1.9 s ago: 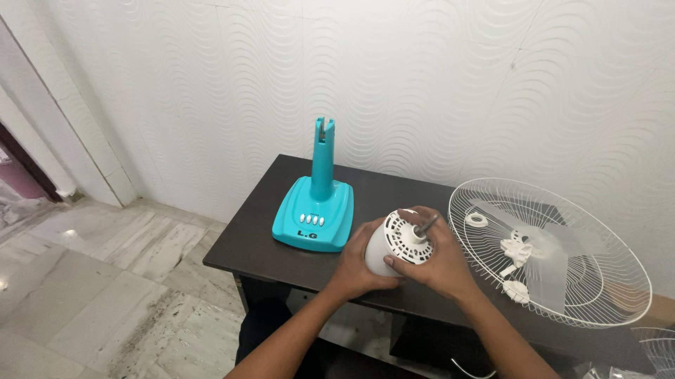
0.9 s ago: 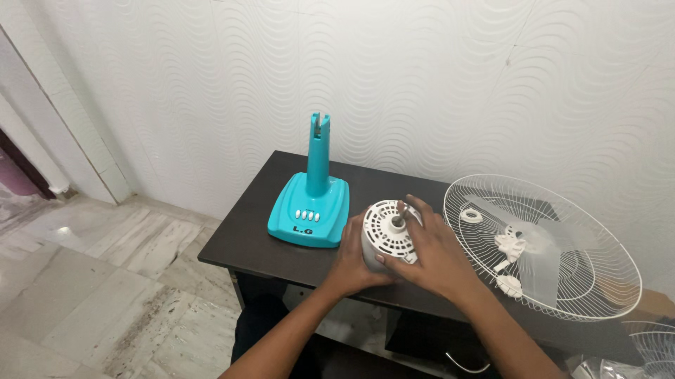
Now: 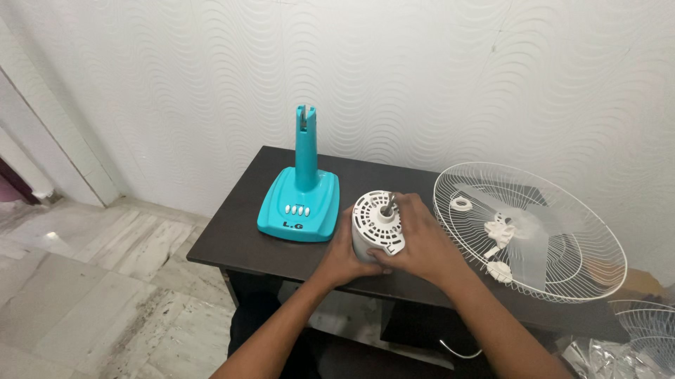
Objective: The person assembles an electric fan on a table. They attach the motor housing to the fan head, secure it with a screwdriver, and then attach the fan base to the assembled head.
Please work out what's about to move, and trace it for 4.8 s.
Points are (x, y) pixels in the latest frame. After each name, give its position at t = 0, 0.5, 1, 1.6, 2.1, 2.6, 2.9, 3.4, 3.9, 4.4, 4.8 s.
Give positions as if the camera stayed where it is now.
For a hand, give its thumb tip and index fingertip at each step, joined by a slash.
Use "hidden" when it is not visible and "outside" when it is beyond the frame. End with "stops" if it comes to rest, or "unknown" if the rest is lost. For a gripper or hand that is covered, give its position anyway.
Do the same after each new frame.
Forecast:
left hand: (388, 269)/(363, 204) (384, 266)/(364, 210) (386, 269)/(363, 211) (386, 273)/(360, 202) (373, 255)/(360, 204) (368, 247)/(358, 199) (365, 229)/(366, 202) (356, 226)/(357, 201) stops
right hand: (372, 253)/(397, 194) (366, 265)/(390, 205) (371, 270)/(388, 208) (362, 256)/(388, 200) (392, 237)/(396, 208) (393, 239)/(400, 212) (381, 231)/(395, 203) (360, 224)/(361, 187) (362, 228)/(363, 191) (362, 226)/(366, 195) (362, 223)/(363, 203)

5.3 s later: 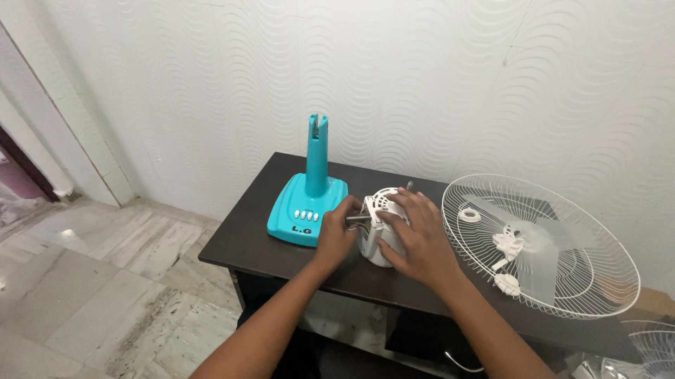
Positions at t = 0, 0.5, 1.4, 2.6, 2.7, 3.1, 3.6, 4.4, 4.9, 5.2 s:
white fan motor housing: (385, 227) (391, 225) (391, 227) (383, 239) stops
yellow-handled screwdriver: (437, 260) (437, 260) (437, 260) hidden hidden hidden (431, 253) (419, 250) (410, 244) (405, 236)
left hand: (360, 224)/(360, 210) (356, 219)/(366, 194) (379, 241)/(371, 202) (380, 282)/(367, 200) (385, 275)/(377, 208) (383, 267)/(378, 214) (383, 270)/(379, 216) stops
right hand: (379, 242)/(381, 213) (388, 222)/(400, 172) (381, 231)/(395, 187) (394, 253)/(400, 209) (395, 259)/(397, 215) (418, 252)/(413, 223) (434, 266)/(442, 262) (413, 255)/(411, 242) (406, 251)/(405, 240) (402, 244)/(404, 236)

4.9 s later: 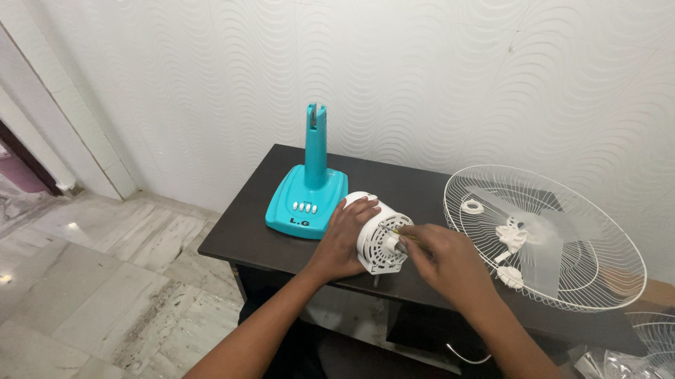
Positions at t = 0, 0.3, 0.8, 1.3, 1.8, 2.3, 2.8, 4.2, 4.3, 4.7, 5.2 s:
white fan motor housing: (378, 234) (380, 233) (380, 236) (388, 238) (384, 219) (385, 220) (388, 218) (397, 233) (395, 234) stops
yellow-handled screwdriver: (407, 237) (402, 229) (425, 204) (419, 202) (402, 174) (396, 173) (400, 173) (407, 184) (405, 184) (403, 188) (406, 195)
left hand: (384, 263)/(379, 209) (382, 261)/(381, 208) (384, 262)/(379, 209) (393, 267)/(385, 206) (391, 252)/(374, 193) (382, 247)/(374, 190) (382, 236)/(373, 190) (371, 227)/(370, 217) (372, 226)/(375, 218) (382, 237)/(376, 204) (385, 245)/(377, 211)
right hand: (403, 244)/(402, 233) (399, 237)/(401, 229) (445, 236)/(413, 211) (386, 275)/(408, 201) (370, 212)/(383, 179) (374, 201)/(384, 180) (377, 200)/(396, 178) (386, 238)/(395, 190) (387, 242)/(395, 193) (382, 248)/(391, 200) (387, 260)/(391, 202)

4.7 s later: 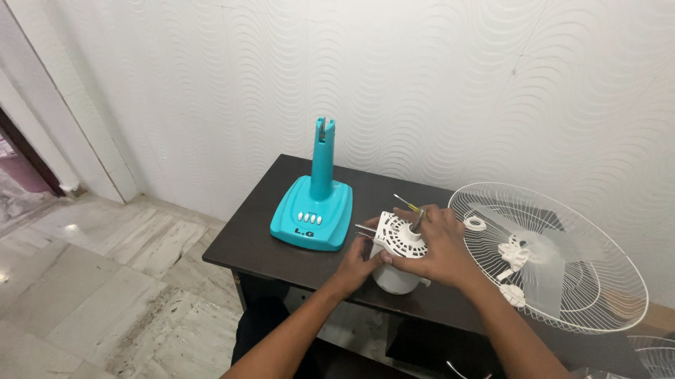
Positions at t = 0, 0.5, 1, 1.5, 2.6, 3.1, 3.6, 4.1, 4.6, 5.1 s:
yellow-handled screwdriver: (411, 206) (414, 214) (393, 213) (388, 215) (401, 207) (417, 212) (440, 229) (441, 226) (463, 243) (497, 223)
left hand: (388, 254)/(382, 221) (391, 263)/(383, 228) (400, 294)/(380, 223) (399, 291)/(376, 224) (398, 289)/(381, 222) (410, 289)/(343, 219) (401, 283)/(395, 214) (410, 270)/(398, 212) (413, 278)/(401, 209) (403, 271)/(385, 222)
right hand: (388, 266)/(398, 217) (393, 278)/(399, 220) (392, 270)/(392, 222) (385, 273)/(383, 232) (395, 248)/(390, 220) (419, 229)/(414, 221) (436, 262)/(431, 241) (406, 273)/(424, 230) (443, 245)/(446, 218) (480, 224)/(468, 220)

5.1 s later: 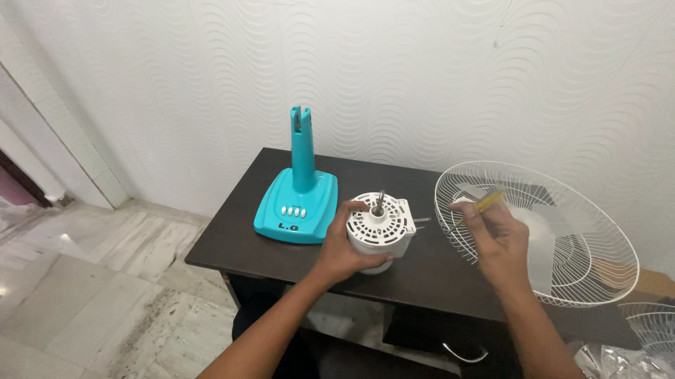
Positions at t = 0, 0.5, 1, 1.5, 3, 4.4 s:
yellow-handled screwdriver: (483, 203) (460, 197) (448, 204) (441, 193) hidden (440, 220)
left hand: (390, 258)/(370, 210) (394, 266)/(376, 214) (394, 264)/(376, 214) (396, 259)/(378, 211) (387, 256)/(374, 210) (390, 275)/(373, 228)
right hand: (466, 205)/(455, 202) (475, 181)/(458, 211) (466, 181)/(450, 220) (459, 168)/(446, 204) (435, 163)/(429, 198) (410, 219)/(404, 220)

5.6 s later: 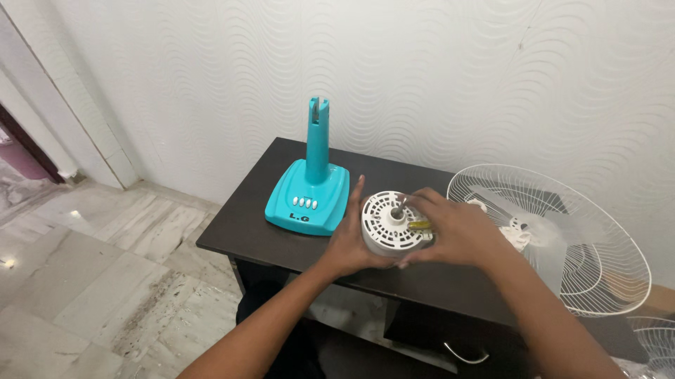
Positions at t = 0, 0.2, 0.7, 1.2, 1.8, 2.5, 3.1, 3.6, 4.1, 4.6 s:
white fan motor housing: (392, 225) (390, 237) (391, 242) (395, 225) (420, 240) (459, 176) (380, 193) (378, 198) (364, 193) (371, 192)
yellow-handled screwdriver: (418, 224) (406, 244) (409, 253) (420, 233) hidden hidden (394, 212) (408, 233) (420, 250) (423, 227)
left hand: (399, 263)/(357, 178) (393, 276)/(380, 189) (388, 278)/(383, 210) (388, 264)/(376, 201) (380, 280)/(370, 212) (364, 242)/(359, 215) (391, 211)/(367, 164) (393, 229)/(369, 182) (386, 214)/(347, 174) (388, 212)/(353, 171)
right hand: (403, 266)/(403, 195) (393, 281)/(394, 192) (392, 278)/(401, 197) (396, 251)/(420, 187) (460, 248)/(432, 249) (450, 196)/(494, 161) (369, 222)/(397, 160) (421, 229)/(432, 215) (429, 239)/(424, 243) (405, 241)/(419, 228)

